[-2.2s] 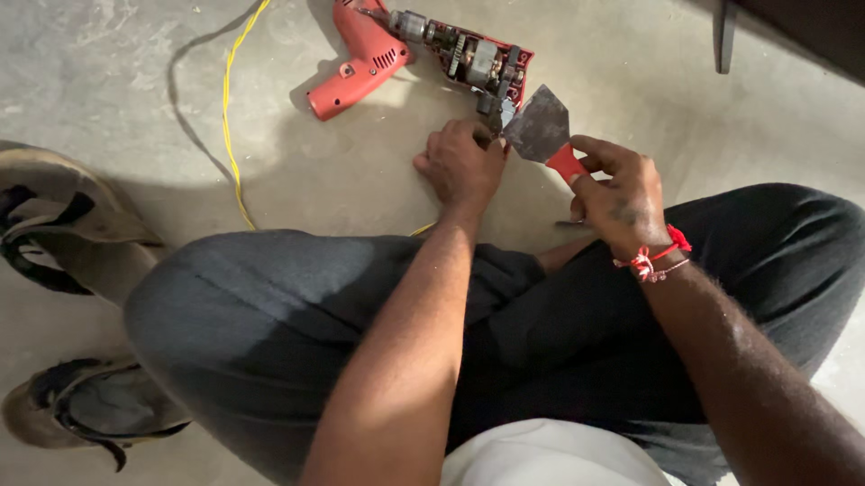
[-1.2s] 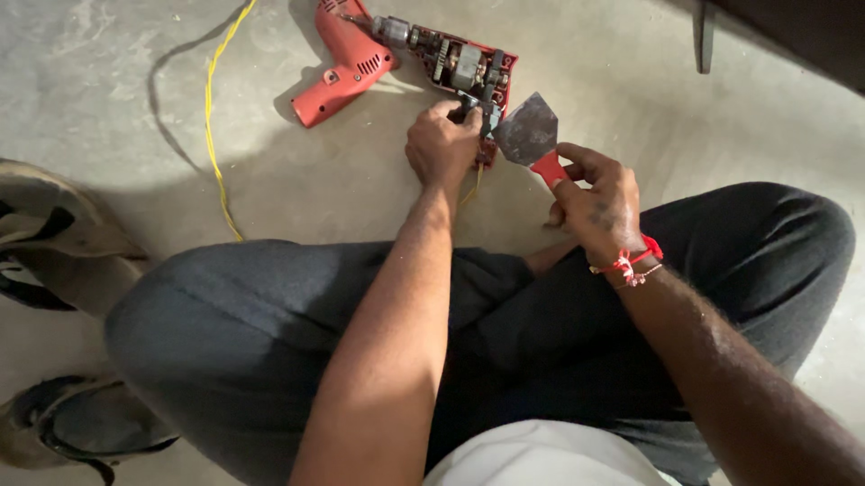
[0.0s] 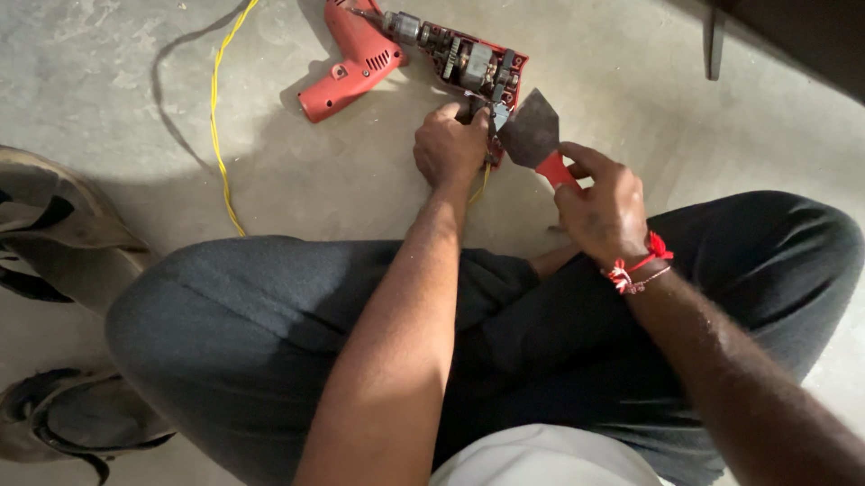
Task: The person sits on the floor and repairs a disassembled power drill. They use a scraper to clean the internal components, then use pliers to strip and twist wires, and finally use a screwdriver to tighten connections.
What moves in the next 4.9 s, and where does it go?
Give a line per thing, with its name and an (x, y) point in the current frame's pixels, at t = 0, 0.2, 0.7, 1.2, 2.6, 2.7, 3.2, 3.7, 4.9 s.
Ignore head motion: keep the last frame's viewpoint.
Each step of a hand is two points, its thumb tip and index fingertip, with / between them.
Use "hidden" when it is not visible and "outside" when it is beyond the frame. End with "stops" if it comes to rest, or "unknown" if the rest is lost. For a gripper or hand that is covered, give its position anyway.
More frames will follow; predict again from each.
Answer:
red-handled metal scraper: (547, 157) (549, 152) (553, 122) (576, 127) (546, 141) (545, 142) (536, 97) (602, 47) (604, 66)
left hand: (486, 109)/(469, 109) (486, 110)/(470, 114) (486, 112)/(472, 104) (491, 112)/(474, 106) (489, 114)/(477, 110) (487, 116)/(477, 113) (488, 111)/(481, 107) (476, 118)/(468, 118) (500, 126)/(487, 135)
right hand: (568, 186)/(567, 147) (568, 178)/(557, 136) (618, 116)/(553, 116) (604, 160)/(598, 121) (570, 163)/(548, 120) (575, 149)/(552, 140) (613, 75)/(547, 89) (617, 74)/(620, 28) (621, 88)/(624, 84)

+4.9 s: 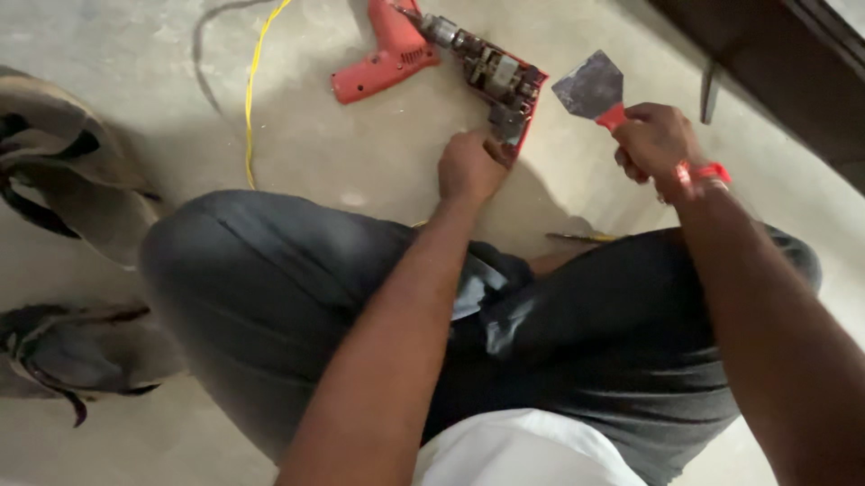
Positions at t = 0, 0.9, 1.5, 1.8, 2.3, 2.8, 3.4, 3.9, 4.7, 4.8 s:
red-handled metal scraper: (607, 111) (558, 180) (563, 177) (564, 175) (560, 175) (554, 176) (562, 175) (546, 146) (559, 172) (557, 172)
left hand: (509, 150)/(497, 156) (512, 170)/(512, 157) (512, 152)/(491, 152) (517, 157)/(493, 155) (513, 156)/(492, 150) (517, 148)/(499, 145) (495, 134)/(490, 142) (496, 145)/(493, 140) (509, 151)/(498, 145) (510, 152)/(499, 144)
right hand: (620, 131)/(621, 129) (576, 209)/(567, 152) (583, 199)/(566, 151) (589, 199)/(572, 149) (579, 202)/(564, 154) (546, 193)/(541, 187) (586, 200)/(578, 179) (593, 139)/(578, 115) (555, 188)/(554, 181) (555, 191)/(556, 185)

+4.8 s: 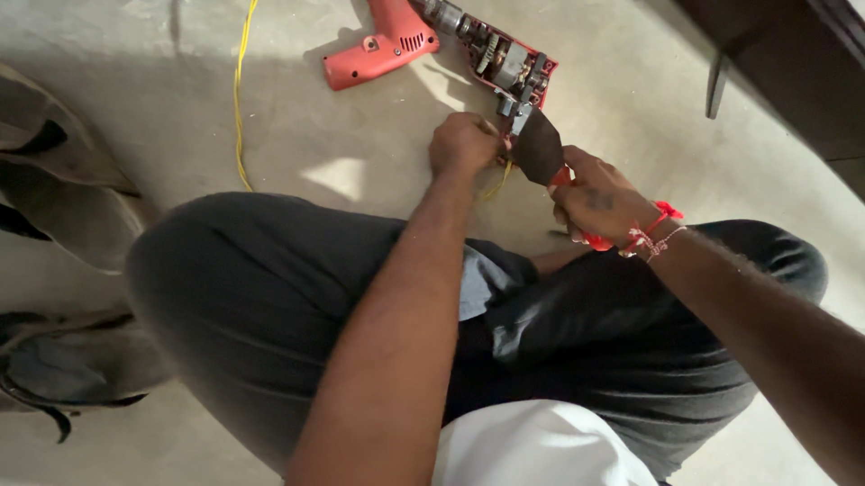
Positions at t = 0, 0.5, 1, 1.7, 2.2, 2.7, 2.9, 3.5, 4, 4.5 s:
red-handled metal scraper: (554, 169) (549, 170) (542, 162) (544, 150) (597, 150) (564, 177) (562, 179) (558, 169) (563, 157) (567, 153)
left hand: (503, 144)/(492, 135) (502, 147)/(493, 137) (502, 138)/(489, 135) (491, 140)/(502, 143) (514, 152)/(503, 146) (510, 164)/(523, 150) (513, 166)/(523, 148) (521, 158)/(513, 148) (500, 153)/(505, 147) (516, 153)/(512, 137)
right hand: (552, 188)/(552, 182) (552, 190)/(550, 185) (548, 180)/(542, 182) (581, 128)/(546, 132) (587, 169)/(589, 164) (556, 193)/(558, 188) (552, 195)/(554, 189) (551, 197)/(541, 178) (594, 153)/(581, 143) (559, 175)/(555, 167)

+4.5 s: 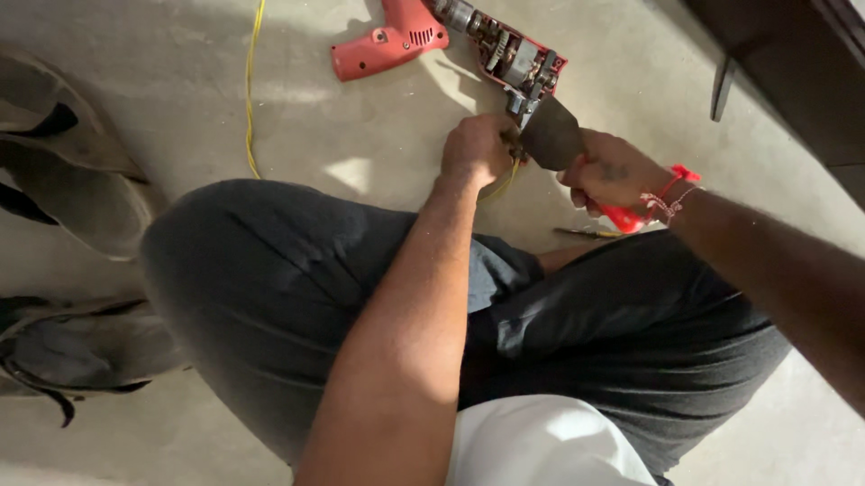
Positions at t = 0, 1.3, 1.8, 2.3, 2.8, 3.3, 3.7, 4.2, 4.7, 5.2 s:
red-handled metal scraper: (570, 155) (560, 150) (553, 152) (556, 156) (591, 152) (568, 153) (563, 150) (559, 145) (541, 136) (557, 132)
left hand: (519, 155)/(515, 139) (518, 157)/(512, 144) (509, 150)/(508, 134) (487, 154)/(486, 140) (504, 156)/(514, 149) (511, 152)/(512, 144) (516, 154)/(512, 144) (507, 122)/(507, 108) (502, 156)/(494, 151) (491, 127)/(495, 124)
right hand: (561, 177)/(557, 169) (572, 170)/(570, 164) (576, 171)/(564, 156) (578, 150)/(570, 144) (604, 177)/(588, 139) (601, 169)/(577, 133) (598, 160)/(562, 135) (580, 174)/(570, 130) (616, 119)/(536, 129) (606, 124)/(556, 136)

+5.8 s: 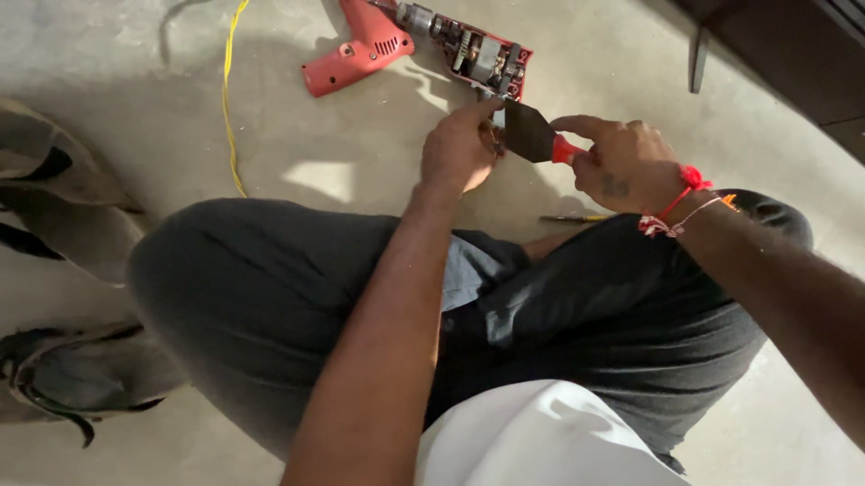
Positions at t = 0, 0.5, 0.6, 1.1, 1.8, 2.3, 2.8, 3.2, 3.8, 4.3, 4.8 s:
red-handled metal scraper: (551, 144) (542, 143) (540, 137) (522, 132) (522, 134) (566, 137) (582, 133) (586, 129) (604, 145) stops
small thin metal strip: hidden hidden hidden hidden hidden hidden hidden hidden (577, 98) (622, 119) (587, 130)
left hand: (491, 137)/(500, 101) (492, 136)/(494, 91) (493, 130)/(497, 114) (482, 170)/(485, 160) (474, 166)/(470, 157) (466, 146)/(451, 132) (448, 111)/(440, 86) (445, 98)/(438, 90) (571, 96)/(572, 85) (616, 128)/(624, 116) (587, 136)/(583, 117)
right hand: (578, 160)/(554, 125) (580, 154)/(546, 123) (581, 145)/(539, 122) (574, 110)/(524, 120) (576, 116)/(517, 132) (591, 162)/(576, 125) (594, 153)/(596, 131) (601, 125)/(602, 101) (577, 113)/(582, 101) (612, 137)/(625, 126) (587, 143)/(598, 134)

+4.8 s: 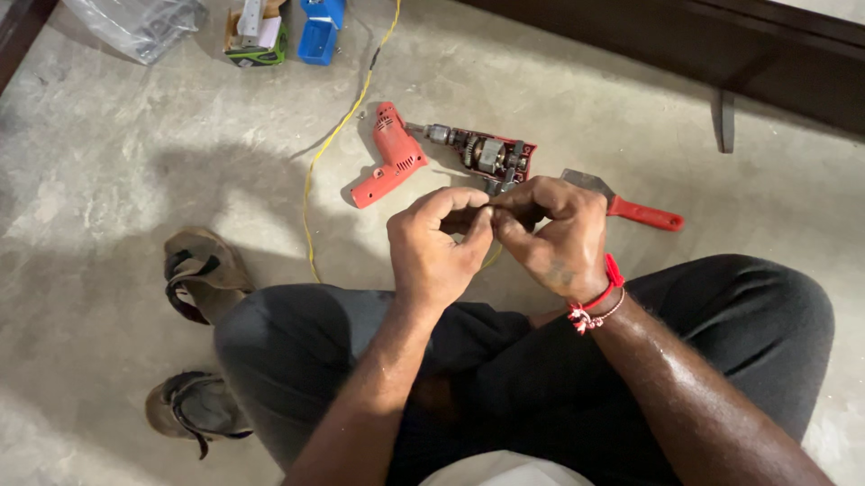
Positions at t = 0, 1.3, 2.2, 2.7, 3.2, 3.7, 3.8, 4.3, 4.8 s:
small thin metal strip: (491, 204) (483, 216) (473, 210) (477, 218) (468, 216) (532, 139) (526, 140) (518, 157) (521, 151)
left hand: (488, 209)/(478, 196) (476, 220)/(464, 213) (465, 216)/(460, 204) (469, 219)/(463, 207) (460, 220)/(451, 215) (425, 173)/(416, 159) (426, 170)/(417, 161) (419, 162)/(414, 156) (419, 166)/(415, 161)
right hand: (499, 213)/(508, 204) (488, 226)/(504, 222) (482, 217)/(485, 207) (488, 223)/(489, 211) (474, 224)/(483, 215) (540, 140)/(538, 134) (537, 135)/(535, 134) (526, 157)/(527, 157) (531, 151)/(530, 149)

